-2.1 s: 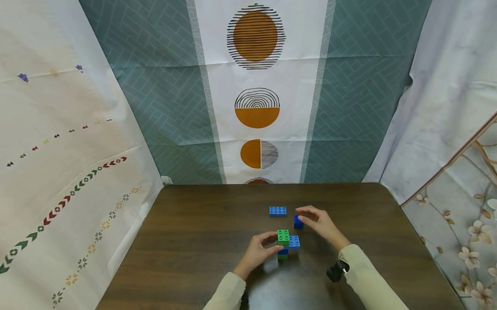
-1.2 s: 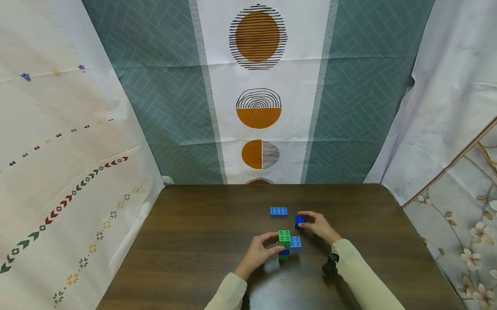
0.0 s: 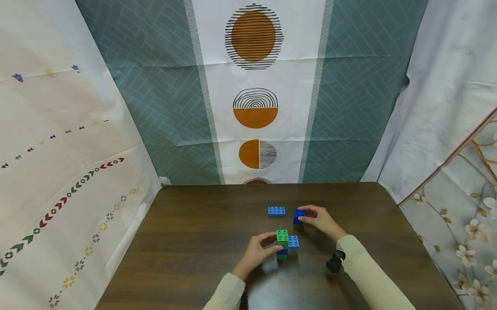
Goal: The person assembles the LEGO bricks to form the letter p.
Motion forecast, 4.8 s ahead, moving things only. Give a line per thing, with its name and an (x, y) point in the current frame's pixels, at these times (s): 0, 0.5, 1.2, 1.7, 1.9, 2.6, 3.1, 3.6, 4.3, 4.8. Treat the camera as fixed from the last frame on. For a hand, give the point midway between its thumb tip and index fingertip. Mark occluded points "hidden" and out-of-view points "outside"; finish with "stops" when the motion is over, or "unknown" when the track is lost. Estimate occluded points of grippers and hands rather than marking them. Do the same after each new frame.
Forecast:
dark blue square LEGO brick: (299, 217) (299, 220) (302, 228) (301, 234) (301, 236) stops
right hand: (297, 215) (297, 218) (299, 225) (299, 231) (299, 234) (296, 236) (295, 236) (295, 236) (293, 218) (288, 206)

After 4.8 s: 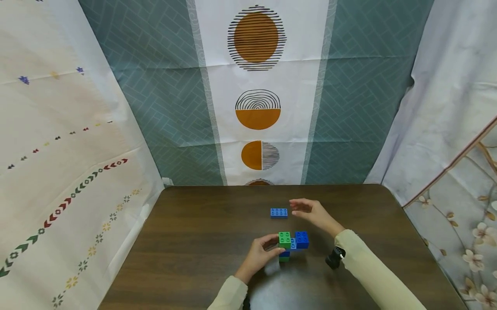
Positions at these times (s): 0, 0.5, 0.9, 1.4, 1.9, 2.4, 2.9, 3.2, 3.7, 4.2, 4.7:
light blue flat LEGO brick: (279, 213) (279, 213) (279, 213) (279, 213) (279, 214) (280, 215) (282, 211) (285, 210) (288, 211) (291, 216) (291, 227)
right hand: (290, 208) (288, 207) (287, 209) (284, 214) (284, 216) (285, 216) (287, 213) (291, 212) (294, 211) (297, 216) (299, 226)

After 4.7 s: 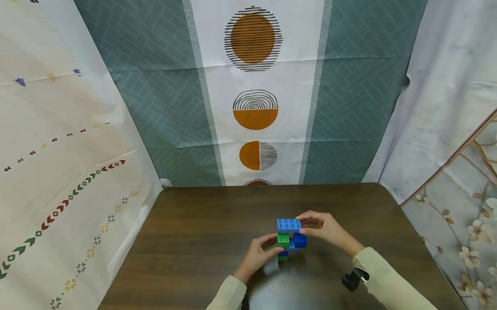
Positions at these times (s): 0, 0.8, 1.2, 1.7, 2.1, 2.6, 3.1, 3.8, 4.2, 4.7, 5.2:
right hand: (297, 225) (297, 232) (298, 233) (294, 233) (290, 235) (290, 234) (288, 235) (289, 235) (288, 234) (288, 235) (297, 229)

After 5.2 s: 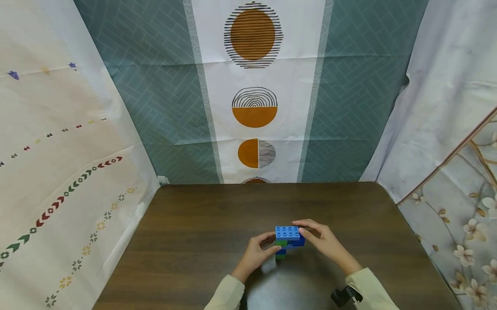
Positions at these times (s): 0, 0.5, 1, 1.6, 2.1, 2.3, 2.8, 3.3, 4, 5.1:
dark blue square LEGO brick: (299, 241) (299, 241) (299, 240) (298, 238) (294, 232) (291, 228) (284, 223) (280, 223) stops
light blue flat LEGO brick: (287, 232) (287, 232) (288, 233) (287, 230) (283, 223) (280, 219) (273, 213) (270, 213) stops
green and blue LEGO stack: (282, 247) (282, 247) (282, 247) (281, 246) (277, 242) (275, 240) (271, 238) (268, 237) stops
left hand: (278, 241) (277, 241) (275, 242) (274, 241) (270, 237) (268, 234) (263, 231) stops
right hand: (295, 227) (299, 234) (302, 237) (301, 235) (296, 229) (294, 225) (287, 219) (283, 222) (280, 222) (279, 225)

